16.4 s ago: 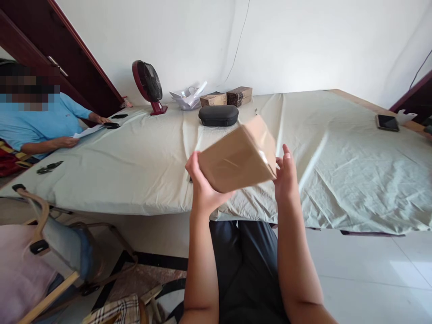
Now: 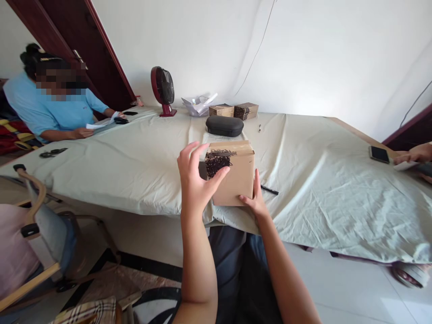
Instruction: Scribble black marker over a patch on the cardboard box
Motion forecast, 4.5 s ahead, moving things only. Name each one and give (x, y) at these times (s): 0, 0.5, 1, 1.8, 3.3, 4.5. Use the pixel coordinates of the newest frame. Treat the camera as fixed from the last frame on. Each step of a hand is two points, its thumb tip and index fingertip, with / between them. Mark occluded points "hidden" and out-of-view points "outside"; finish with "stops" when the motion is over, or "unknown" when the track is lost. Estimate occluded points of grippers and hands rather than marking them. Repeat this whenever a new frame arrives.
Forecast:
cardboard box with black scribbles: (230, 173) (250, 167) (256, 178) (257, 177) (233, 187) (241, 166)
left hand: (226, 167)/(208, 148) (229, 188)/(197, 145) (220, 202)/(202, 150) (222, 197)/(198, 147) (205, 170)/(220, 163) (243, 172)/(229, 155)
right hand: (240, 197)/(256, 170) (272, 198)/(277, 170) (273, 209)/(306, 159) (278, 202)/(294, 165) (245, 221)/(267, 172) (257, 190)/(275, 167)

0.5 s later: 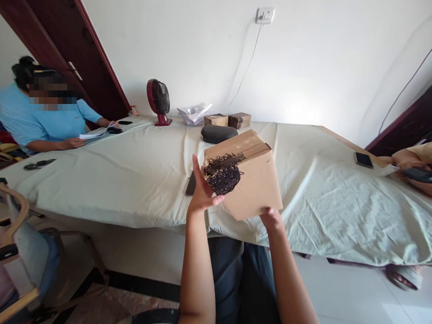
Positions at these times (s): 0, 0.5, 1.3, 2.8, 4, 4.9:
cardboard box with black scribbles: (244, 176) (251, 186) (251, 186) (229, 196) (236, 175) (252, 175)
left hand: (225, 197)/(193, 155) (216, 212)/(198, 160) (218, 206)/(194, 157) (201, 180)/(216, 172) (238, 181)/(224, 164) (228, 183)/(223, 159)
right hand: (267, 206)/(271, 178) (268, 216)/(296, 167) (273, 210)/(286, 173) (242, 230)/(261, 180) (252, 198)/(268, 175) (250, 198)/(253, 184)

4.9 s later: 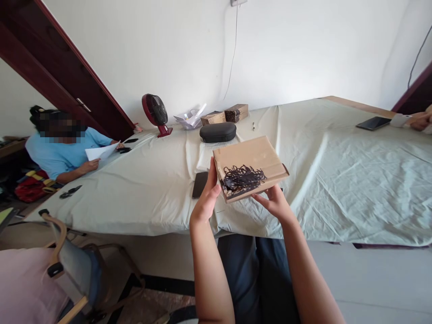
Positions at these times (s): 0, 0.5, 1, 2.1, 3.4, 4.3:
cardboard box with black scribbles: (249, 168) (246, 169) (237, 179) (229, 184) (229, 178) (233, 174)
black marker pen: (276, 189) (276, 189) (276, 189) (272, 192) (239, 178) (246, 191)
left hand: (220, 183)/(215, 158) (229, 180)/(220, 157) (234, 184)/(208, 157) (222, 185)/(205, 163) (251, 186)/(225, 157) (250, 183)/(225, 156)
right hand: (252, 193)/(255, 177) (252, 191)/(255, 180) (257, 190)/(252, 178) (273, 193)/(273, 181) (237, 176)/(236, 176) (241, 187)/(241, 188)

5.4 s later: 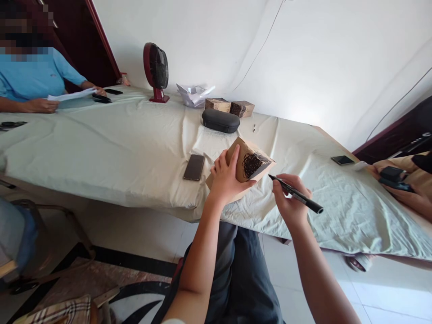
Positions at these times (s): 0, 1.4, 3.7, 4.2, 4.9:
cardboard box with black scribbles: (243, 166) (222, 166) hidden hidden (236, 168)
black marker pen: (296, 194) (268, 188) (258, 187) (258, 187) (262, 181)
left hand: (255, 181)/(237, 145) (217, 175)/(202, 146) unknown
right hand: (274, 182)/(276, 181) (260, 187)/(256, 184) (252, 186)/(247, 181) (252, 186)/(247, 181) (261, 183)/(257, 175)

